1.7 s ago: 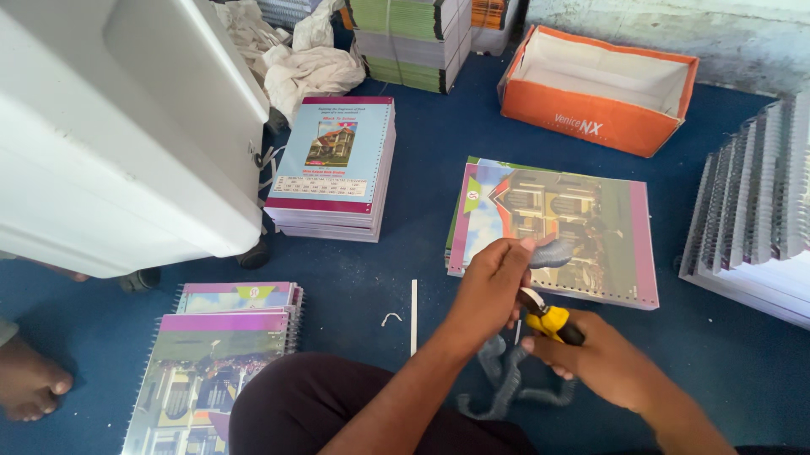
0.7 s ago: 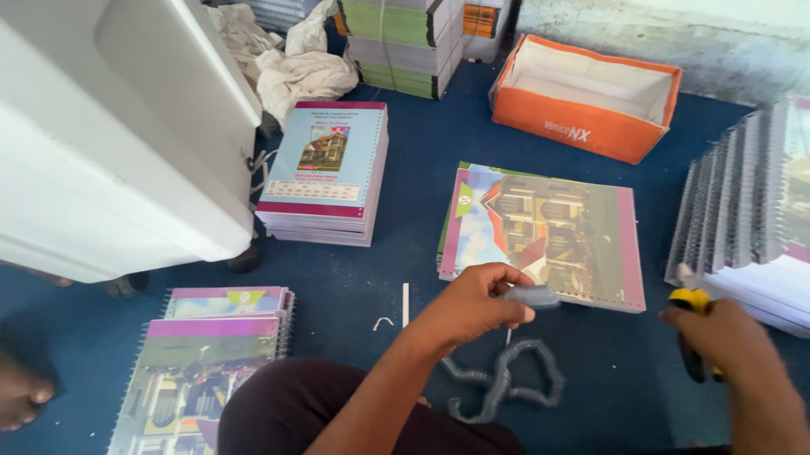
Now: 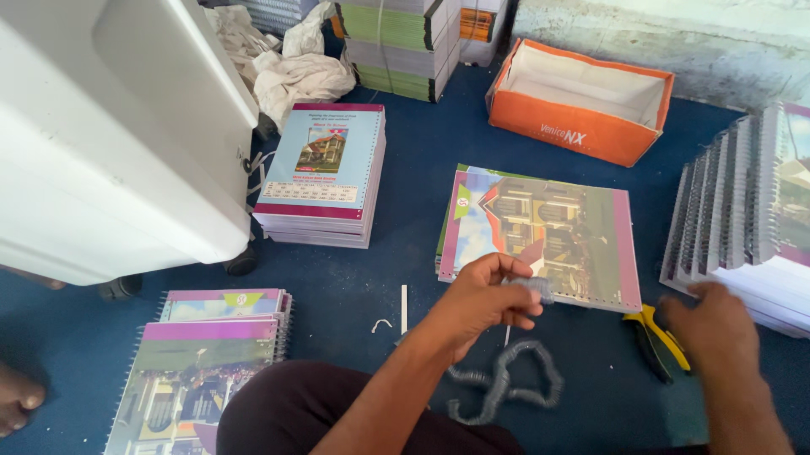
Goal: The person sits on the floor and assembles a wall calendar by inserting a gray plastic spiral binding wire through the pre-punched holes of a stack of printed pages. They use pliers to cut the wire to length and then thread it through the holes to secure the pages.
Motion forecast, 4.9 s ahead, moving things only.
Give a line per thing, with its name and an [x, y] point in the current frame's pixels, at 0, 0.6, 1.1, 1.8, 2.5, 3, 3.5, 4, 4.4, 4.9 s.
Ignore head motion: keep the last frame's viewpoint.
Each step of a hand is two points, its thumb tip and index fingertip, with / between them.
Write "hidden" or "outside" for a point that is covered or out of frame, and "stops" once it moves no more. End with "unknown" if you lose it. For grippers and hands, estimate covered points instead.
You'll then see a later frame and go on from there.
short gray spiral binding coil: [528, 288] [527, 274] [548, 266] [576, 253] [560, 219] [546, 222] [529, 230] [535, 215] [570, 248] [565, 249]
left hand: [533, 295]/[530, 275] [542, 291]/[532, 267] [539, 276]/[527, 257] [480, 254]/[491, 260] [386, 200]/[393, 210] [289, 201]/[297, 196] [208, 213]/[215, 206] [395, 201]/[403, 210] [514, 258]/[516, 269] [532, 258]/[534, 271]
right hand: [661, 303]/[697, 294] [575, 286]/[564, 284] [595, 276]/[576, 275] [688, 241]/[672, 252] [763, 238]/[755, 252] unknown

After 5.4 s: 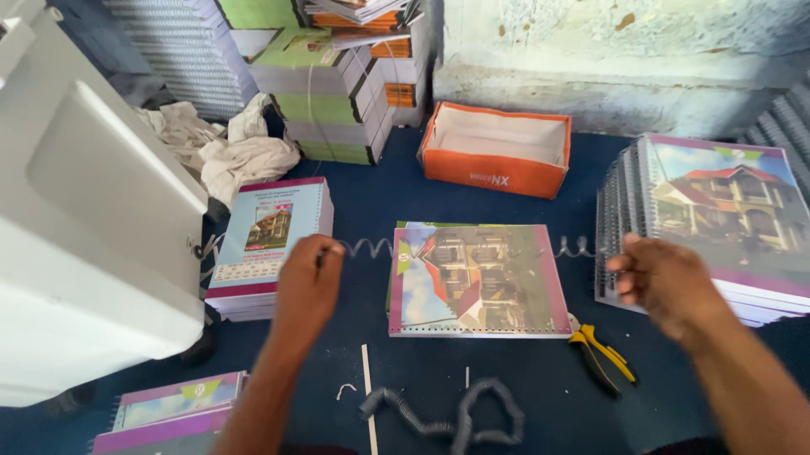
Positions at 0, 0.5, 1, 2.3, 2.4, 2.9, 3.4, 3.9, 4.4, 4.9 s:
short gray spiral binding coil: [468, 249] [477, 235] [479, 248] [474, 311] [478, 311] [499, 296] [530, 281] [512, 282] [478, 261] [503, 279]
left hand: [336, 249]/[338, 251] [182, 247]/[194, 245] [278, 261]/[286, 262] [459, 302]/[463, 309] [464, 305]/[468, 308] [473, 311]/[475, 298] [467, 313]/[462, 321] [404, 285]/[413, 294] [269, 275]/[279, 279] [411, 288]/[420, 297]
right hand: [630, 238]/[621, 254] [794, 222]/[791, 231] [708, 232]/[697, 240] [493, 323]/[486, 312] [494, 320]/[488, 306] [524, 297]/[514, 296] [575, 270]/[562, 274] [613, 257]/[602, 261] [648, 246]/[636, 251] [569, 266]/[561, 270]

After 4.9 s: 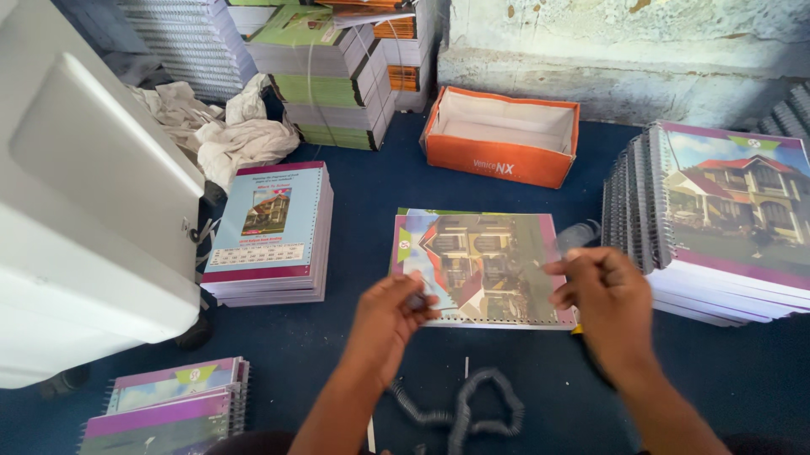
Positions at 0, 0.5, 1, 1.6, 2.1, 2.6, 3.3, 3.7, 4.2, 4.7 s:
short gray spiral binding coil: [506, 269] [480, 293] [483, 296] [481, 315] [486, 290] [496, 287] [492, 305] [475, 275] [470, 257] [472, 254]
left hand: [412, 277]/[421, 286] [448, 300]/[458, 320] [451, 300]/[464, 316] [467, 311]/[475, 324] [479, 312]/[482, 320] [477, 307]/[466, 308] [464, 302]/[471, 310] [366, 266]/[374, 272] [275, 266]/[282, 266] [284, 255]/[290, 260]
right hand: [574, 257]/[565, 261] [512, 290]/[510, 280] [485, 322]/[475, 307] [482, 331]/[480, 310] [486, 324]/[499, 318] [494, 319]/[504, 313] [518, 302]/[519, 304] [576, 263]/[570, 272] [633, 244]/[622, 251] [635, 242]/[624, 247]

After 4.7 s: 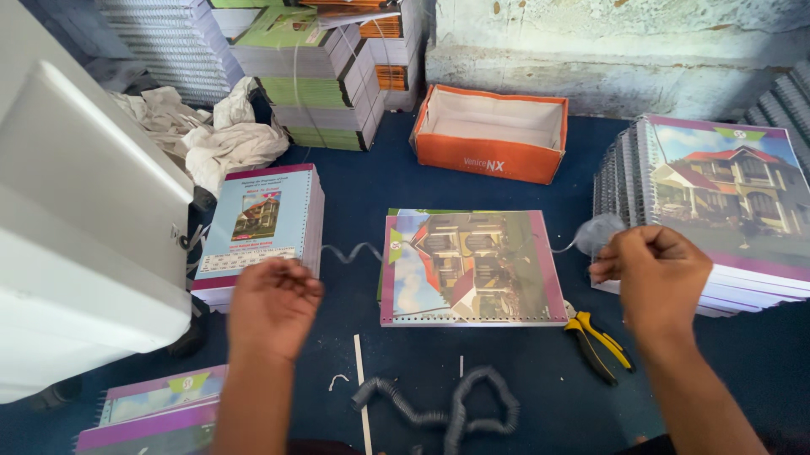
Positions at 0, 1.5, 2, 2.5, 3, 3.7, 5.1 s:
short gray spiral binding coil: [462, 253] [457, 293] [474, 308] [472, 309] [472, 310] [468, 310] [427, 316]
left hand: [273, 260]/[280, 264] [447, 297]/[455, 287] [456, 311]/[458, 306] [452, 309]/[454, 306] [456, 316]/[455, 298] [423, 305]/[423, 298] [390, 323]/[403, 299]
right hand: [624, 236]/[614, 242] [465, 322]/[470, 317] [485, 305]/[482, 296] [487, 313]/[482, 296] [489, 312]/[497, 301] [505, 298]/[504, 291] [449, 336]/[449, 316]

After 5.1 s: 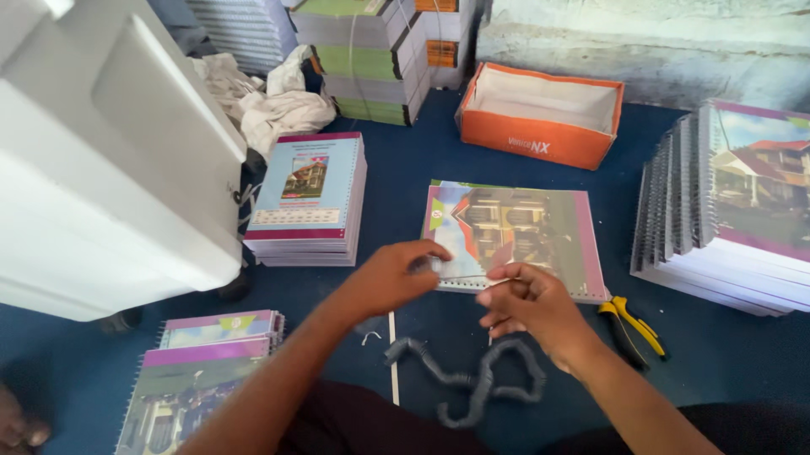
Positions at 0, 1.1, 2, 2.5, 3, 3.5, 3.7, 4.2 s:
short gray spiral binding coil: [466, 276] [378, 300] [383, 300] [382, 306] [374, 310] [376, 308] [366, 307] [375, 296]
left hand: [431, 278]/[443, 258] [395, 287]/[409, 283] [416, 269]/[418, 286] [418, 270]/[420, 286] [417, 271]/[417, 284] [417, 265]/[420, 282] [409, 289]/[412, 271] [409, 271]/[411, 273]
right hand: [486, 295]/[485, 280] [416, 301]/[411, 294] [421, 291]/[414, 295] [422, 286]/[419, 291] [421, 283]/[414, 294] [422, 273]/[412, 295] [422, 269]/[413, 298] [417, 285]/[417, 290]

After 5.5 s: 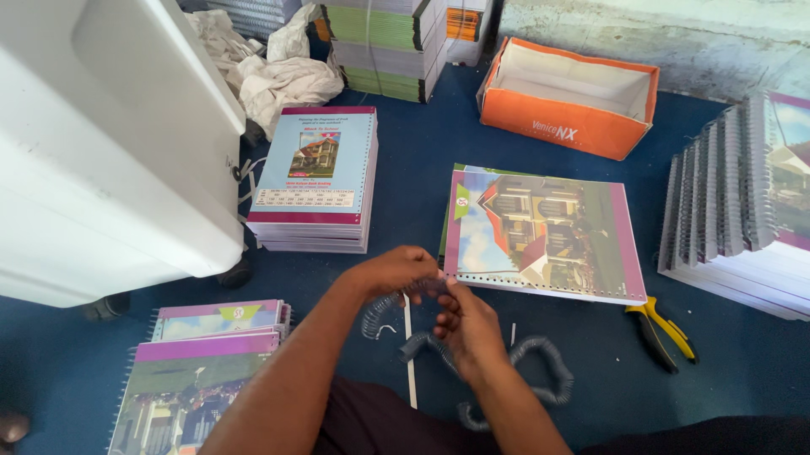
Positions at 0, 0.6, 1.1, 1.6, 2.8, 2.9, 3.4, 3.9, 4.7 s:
left hand: [441, 272]/[436, 274] [445, 265]/[439, 272] [444, 268]/[435, 268] [443, 279]/[433, 266] [445, 269]/[435, 263] [443, 265]/[435, 267] [442, 270]/[434, 263] stops
right hand: [455, 282]/[444, 294] [453, 280]/[445, 286] [448, 280]/[447, 281] [451, 278]/[444, 292] [457, 275]/[447, 281] [452, 277]/[453, 273] [457, 276]/[455, 276] [459, 273]/[453, 279] [466, 273]/[451, 282]

